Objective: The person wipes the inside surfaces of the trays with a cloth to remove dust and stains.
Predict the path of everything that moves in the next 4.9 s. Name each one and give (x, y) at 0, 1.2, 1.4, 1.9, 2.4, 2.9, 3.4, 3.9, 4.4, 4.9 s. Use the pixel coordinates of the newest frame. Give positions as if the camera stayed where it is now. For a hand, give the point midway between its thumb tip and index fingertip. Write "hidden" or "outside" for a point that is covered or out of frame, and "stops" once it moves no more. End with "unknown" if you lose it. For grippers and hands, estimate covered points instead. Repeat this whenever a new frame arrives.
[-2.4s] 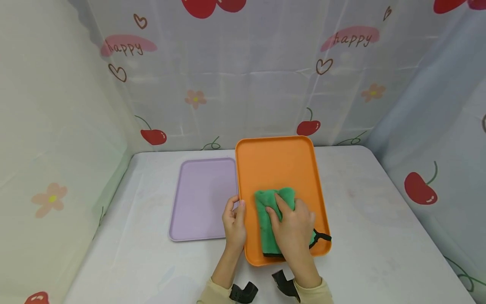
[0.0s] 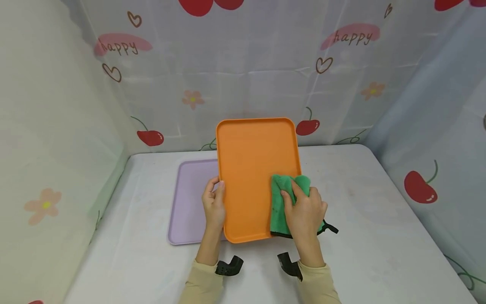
green cloth with black trim: (292, 206) (254, 218) (252, 220) (252, 219) (264, 216) (287, 212) (295, 213) (290, 216) (267, 224) (250, 232)
right hand: (289, 186) (246, 200) (242, 201) (243, 201) (257, 198) (281, 193) (292, 193) (287, 196) (260, 204) (240, 214)

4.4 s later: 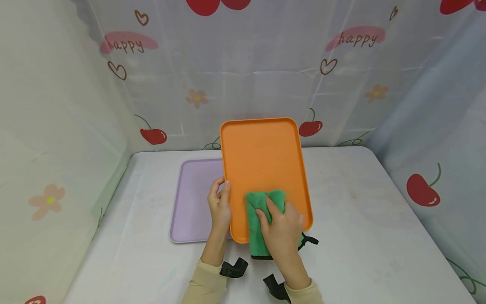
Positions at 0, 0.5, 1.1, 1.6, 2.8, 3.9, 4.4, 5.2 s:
green cloth with black trim: (270, 224) (252, 231) (257, 230) (278, 225) (287, 225) (253, 240) (254, 241) (293, 232)
right hand: (263, 203) (243, 213) (248, 212) (271, 207) (285, 206) (243, 224) (245, 225) (286, 215)

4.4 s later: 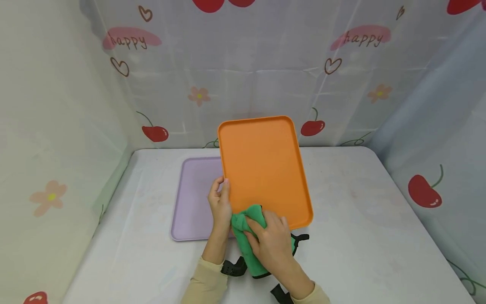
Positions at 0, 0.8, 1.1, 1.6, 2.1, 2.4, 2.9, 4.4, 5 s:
orange tray: (264, 173) (263, 174) (261, 175) (260, 176) (269, 183) (278, 185) (285, 192) stops
green cloth with black trim: (257, 240) (295, 232) (308, 229) (322, 224) (347, 226) (345, 226) (340, 224) (335, 226) (335, 226)
left hand: (230, 179) (230, 179) (229, 179) (228, 180) (237, 182) (248, 182) (259, 187) (245, 179) (190, 180)
right hand: (247, 224) (288, 214) (301, 209) (320, 204) (351, 206) (349, 207) (344, 206) (339, 207) (338, 207)

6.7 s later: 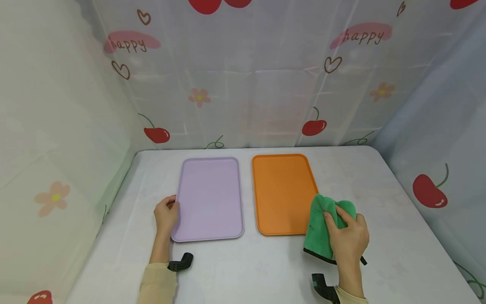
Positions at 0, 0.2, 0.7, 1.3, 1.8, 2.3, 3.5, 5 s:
lilac tray: (209, 198) (209, 198) (212, 201) (213, 196) (231, 191) (257, 188) (260, 189) (265, 190)
green cloth with black trim: (330, 228) (330, 228) (329, 230) (330, 228) (330, 211) (315, 182) (287, 156) (244, 161)
left hand: (179, 200) (179, 198) (184, 195) (180, 187) (195, 179) (219, 174) (221, 177) (227, 177)
right hand: (334, 209) (333, 210) (332, 210) (334, 209) (333, 193) (316, 162) (287, 135) (238, 143)

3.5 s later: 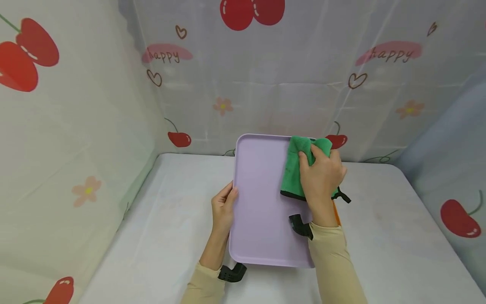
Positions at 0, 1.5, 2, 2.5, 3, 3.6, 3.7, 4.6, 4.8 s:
green cloth with black trim: (306, 168) (263, 170) (264, 171) (275, 173) (293, 174) (303, 177) (303, 177) (278, 179) (272, 180)
right hand: (308, 148) (258, 152) (259, 154) (272, 154) (295, 154) (309, 157) (309, 157) (278, 158) (270, 160)

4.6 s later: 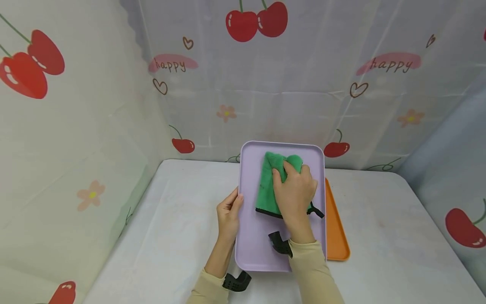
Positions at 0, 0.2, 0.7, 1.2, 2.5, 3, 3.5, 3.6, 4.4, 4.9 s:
green cloth with black trim: (281, 186) (275, 187) (263, 191) (263, 190) (303, 190) (303, 192) (295, 194) (291, 195) (259, 205) (261, 205)
right hand: (281, 165) (274, 167) (259, 170) (258, 171) (306, 171) (307, 171) (297, 173) (292, 174) (253, 186) (255, 186)

